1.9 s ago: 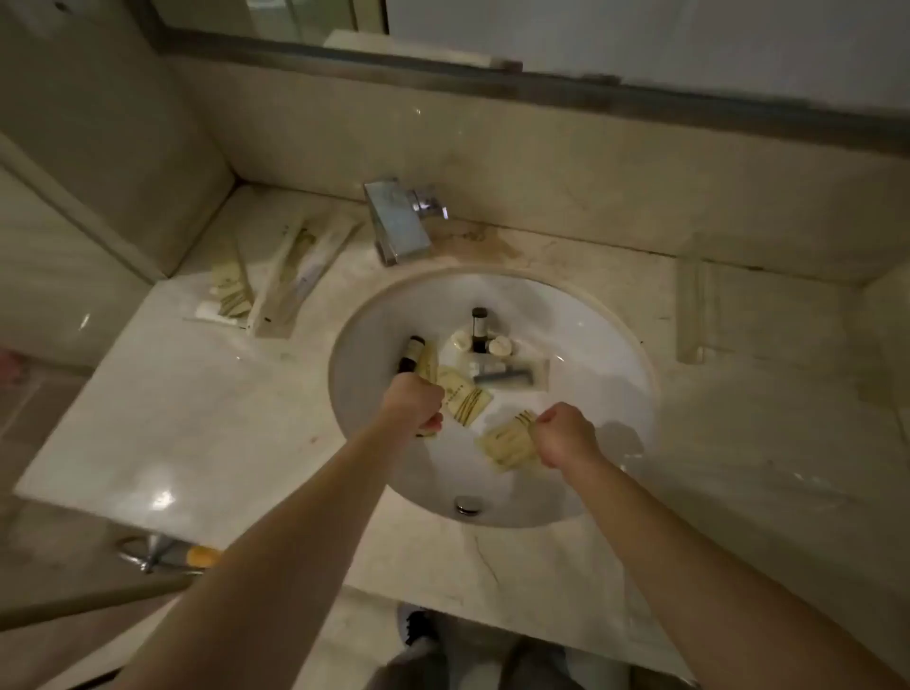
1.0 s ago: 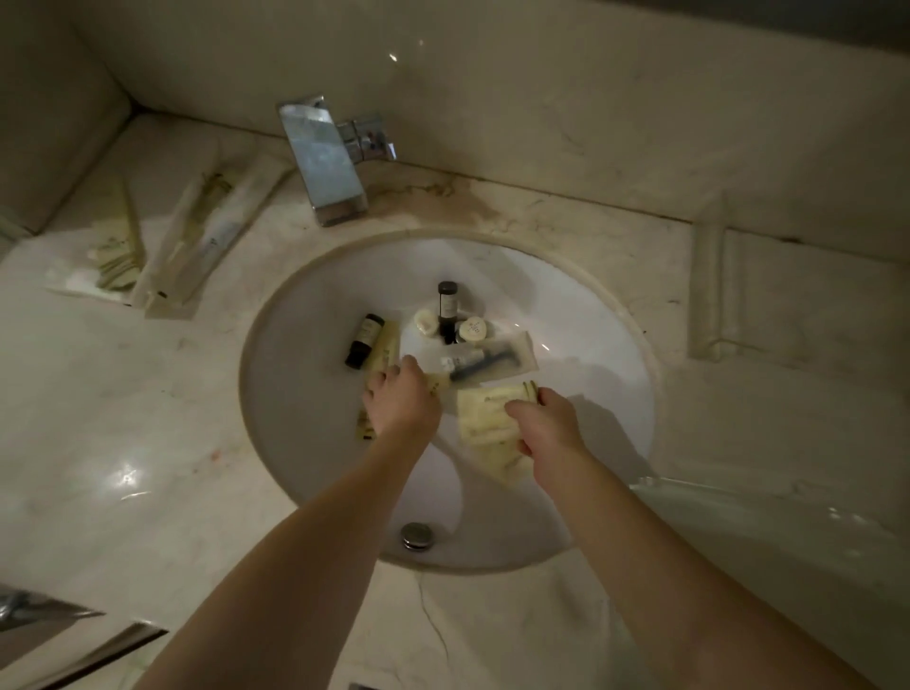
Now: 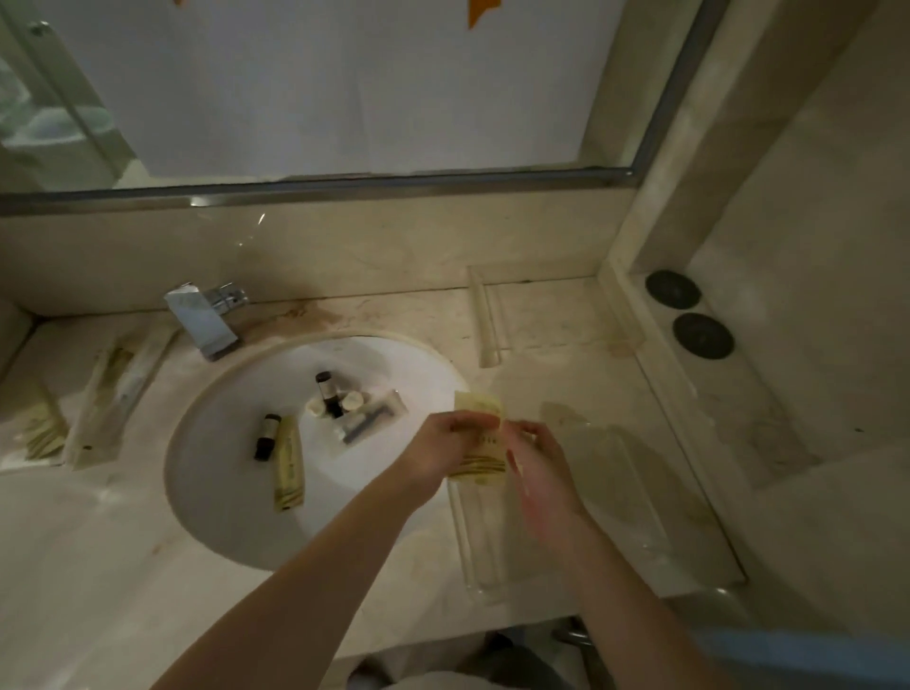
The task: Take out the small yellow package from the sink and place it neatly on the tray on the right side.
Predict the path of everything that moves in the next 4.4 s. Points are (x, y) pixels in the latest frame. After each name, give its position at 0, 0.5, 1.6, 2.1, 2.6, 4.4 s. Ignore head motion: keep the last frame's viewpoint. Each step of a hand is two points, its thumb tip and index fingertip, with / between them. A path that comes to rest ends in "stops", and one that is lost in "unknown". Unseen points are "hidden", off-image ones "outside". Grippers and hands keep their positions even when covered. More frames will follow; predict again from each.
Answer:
square yellow striped packet: (479, 448) (501, 469) (503, 493) (492, 500) stops
square yellow striped packet: (481, 410) (531, 448) (510, 553) stops
left hand: (473, 440)/(496, 428) (512, 457)/(519, 438) (491, 470)/(498, 448) (365, 463)/(365, 452) (285, 481)/(280, 481) unknown
right hand: (502, 426)/(500, 427) (545, 449)/(547, 424) (534, 485)/(529, 478) (525, 481)/(541, 473) (397, 423)/(400, 420) unknown

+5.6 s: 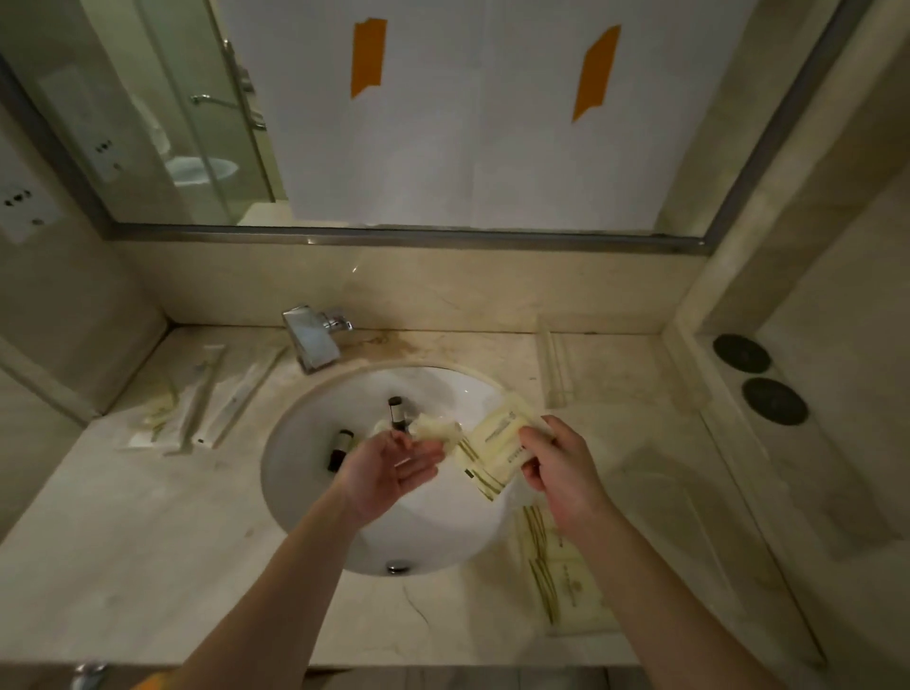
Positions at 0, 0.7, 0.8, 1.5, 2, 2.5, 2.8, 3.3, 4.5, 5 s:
small yellow packet: (500, 442) (556, 475) (559, 476) (603, 514) (625, 539) (609, 581) stops
small yellow packet: (434, 431) (454, 503) (457, 503) (467, 437) (567, 473) (610, 507) (625, 509) (638, 508) (638, 529) (612, 527)
left hand: (403, 456)/(407, 451) (437, 495)/(425, 493) (444, 497)/(428, 487) (465, 462)/(465, 445) (560, 495)/(552, 474) (616, 532)/(600, 496) (632, 537)/(623, 508) (613, 525)/(603, 491) (635, 571)/(630, 542) (577, 511)/(574, 499)
right hand: (521, 435)/(518, 442) (576, 478)/(569, 473) (578, 480)/(570, 472) (622, 514)/(629, 502) (662, 540)/(678, 542) (657, 582)/(649, 551) (652, 505)/(639, 509) (671, 506)/(669, 526) (661, 523)/(663, 505) (616, 512)/(622, 516)

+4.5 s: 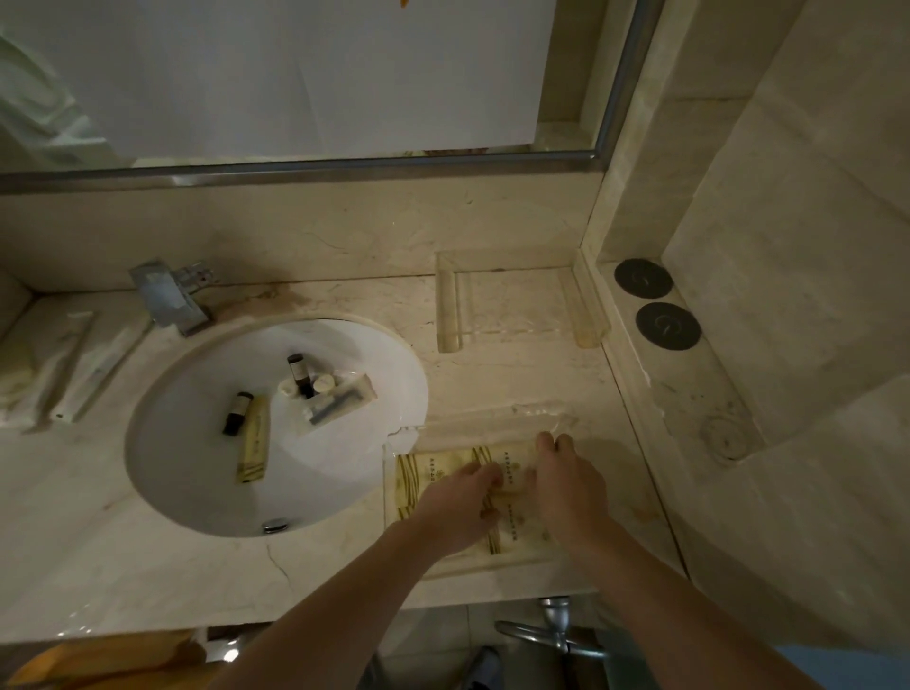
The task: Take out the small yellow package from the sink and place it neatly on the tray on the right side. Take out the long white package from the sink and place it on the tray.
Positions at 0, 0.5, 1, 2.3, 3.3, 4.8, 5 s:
small yellow packet: (509, 468) (503, 493) stops
long yellow packet: (253, 438) (253, 438) (253, 438) (309, 444) (460, 402) (474, 533) (474, 533)
long yellow packet: (17, 373) (17, 373) (17, 373) outside (360, 404) (477, 475) (480, 482)
left hand: (500, 510)/(502, 481) (436, 456)/(438, 444) (186, 471)/(185, 470) outside (367, 451)/(350, 439) (418, 484)/(450, 472) (438, 479)/(458, 466)
right hand: (534, 460)/(540, 441) (483, 453)/(489, 456) (283, 455)/(284, 463) (315, 476)/(320, 476) (392, 421)/(385, 418) (526, 460)/(529, 444) (526, 475)/(520, 463)

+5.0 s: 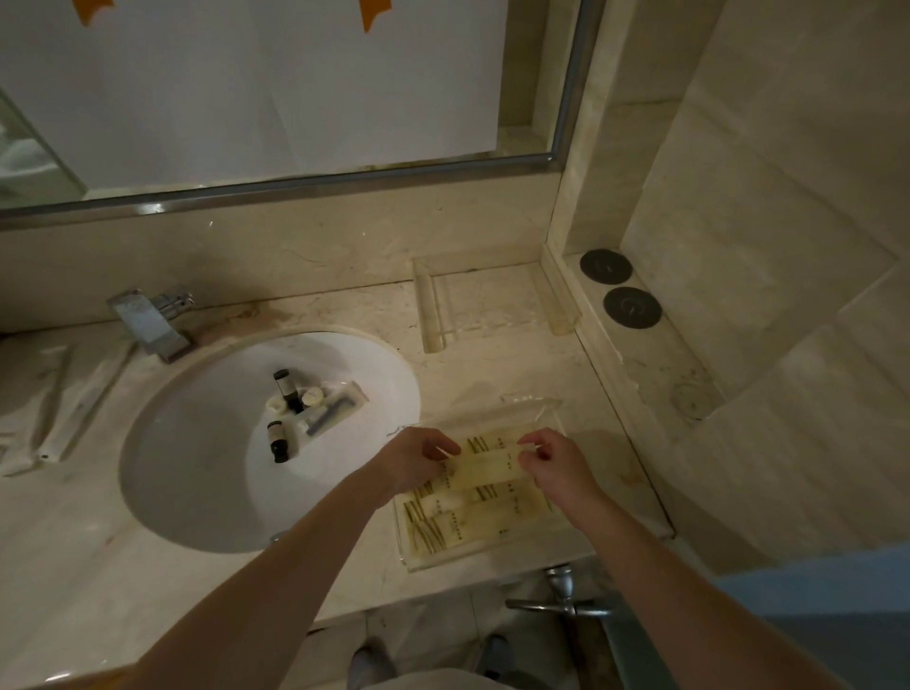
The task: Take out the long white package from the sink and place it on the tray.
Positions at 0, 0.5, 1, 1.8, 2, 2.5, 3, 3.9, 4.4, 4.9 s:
long yellow packet: (481, 467) (466, 437) (456, 433) hidden hidden hidden hidden hidden (470, 464) (470, 464)
long white toothbrush packet: (41, 405) (41, 405) (41, 405) (41, 405) (41, 405) (36, 397) (29, 423) (274, 337) (464, 416) (453, 428)
long white toothbrush packet: (85, 403) (85, 403) (85, 403) (85, 403) (85, 403) (95, 386) (88, 413) (321, 361) (487, 429) (487, 502)
left hand: (442, 469)/(459, 455) (429, 463)/(435, 432) (422, 456)/(435, 445) (86, 516)/(91, 505) (20, 485)/(26, 489) (34, 445)/(36, 462) (35, 482)/(53, 465) (267, 401)/(271, 392) (424, 453)/(431, 441) (398, 469)/(407, 461)
right hand: (521, 456)/(515, 445) (509, 428)/(505, 424) (497, 426)/(508, 412) (186, 484)/(185, 486) (106, 459)/(92, 451) (44, 429)/(68, 426) (68, 458)/(75, 428) (285, 387)/(281, 364) (515, 405)/(516, 401) (534, 491)/(538, 481)

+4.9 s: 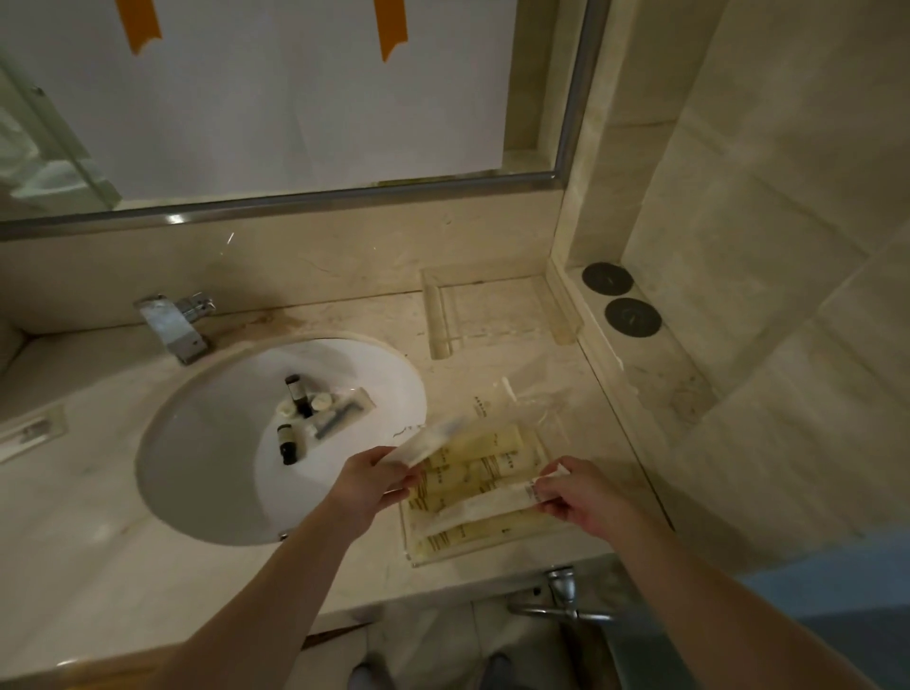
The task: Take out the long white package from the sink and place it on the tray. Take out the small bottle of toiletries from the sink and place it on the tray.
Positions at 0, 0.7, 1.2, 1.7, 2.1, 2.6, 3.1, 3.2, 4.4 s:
long white toothbrush packet: (458, 425) (469, 432) (482, 435) (477, 432) (475, 433) (457, 434) stops
long white toothbrush packet: (491, 502) (485, 530) stops
small clear packet of cotton swabs: (27, 434) (27, 434) (27, 434) (27, 434) (27, 434) (27, 434) (27, 434) (27, 434) (49, 430)
razor in translucent packet: (341, 414) (341, 414) (341, 414) (341, 414) (341, 414) (341, 414) (341, 414) (341, 414) (320, 443)
left hand: (405, 466)/(413, 458) (418, 463)/(426, 458) (427, 442)/(422, 434) (450, 469)/(452, 436) (450, 477)/(450, 432) (343, 432)/(347, 423) (252, 484)/(256, 487) (249, 476)/(254, 479) (30, 440)/(41, 435)
right hand: (536, 491)/(540, 480) (541, 490)/(549, 446) (536, 433)/(532, 428) (513, 419)/(534, 415) (505, 437)/(512, 433) (431, 403)/(433, 404) (332, 439)/(331, 445) (329, 440)/(329, 447) (322, 441)/(320, 433)

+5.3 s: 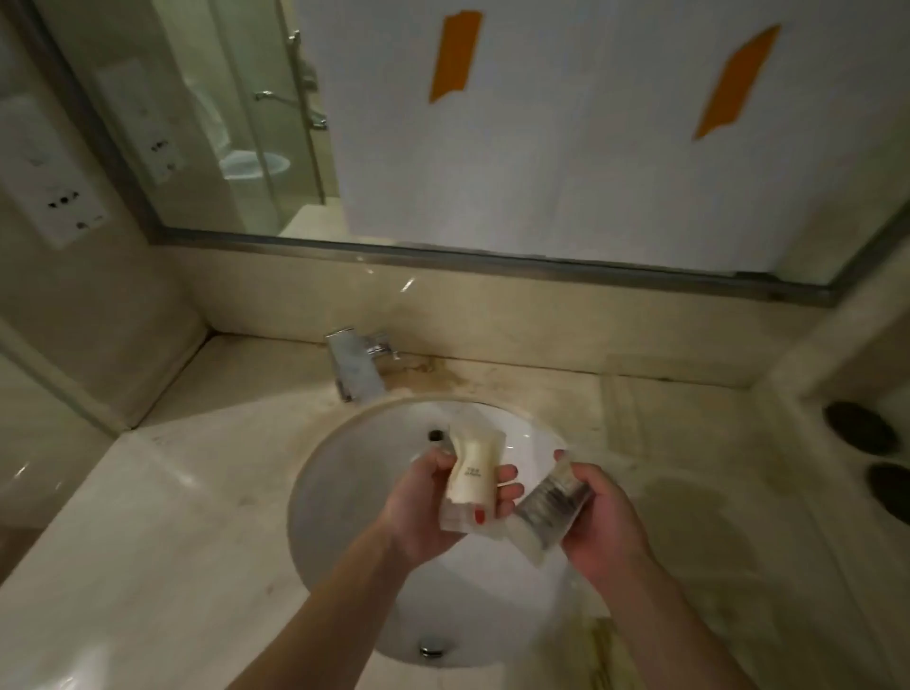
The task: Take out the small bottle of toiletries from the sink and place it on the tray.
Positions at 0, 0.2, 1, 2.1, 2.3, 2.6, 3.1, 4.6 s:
small clear packet of cotton swabs: (471, 477) (539, 496) (688, 610) (630, 678) stops
razor in translucent packet: (549, 509) (619, 536) (830, 660) outside (802, 684) (818, 681) (772, 684) (771, 682)
left hand: (464, 464)/(507, 468) (545, 484)/(566, 487) (719, 625)/(720, 616) (689, 622)/(676, 625) (751, 645)/outside outside/(742, 655) (697, 675)/(697, 643) (505, 572)/(499, 562)
right hand: (559, 467)/(550, 458) (644, 492)/(620, 476) (872, 625)/(860, 608) (831, 664)/(812, 647) (825, 659)/(821, 646) (864, 632)/(817, 613) (816, 680)/(815, 683) (597, 569)/(597, 572)

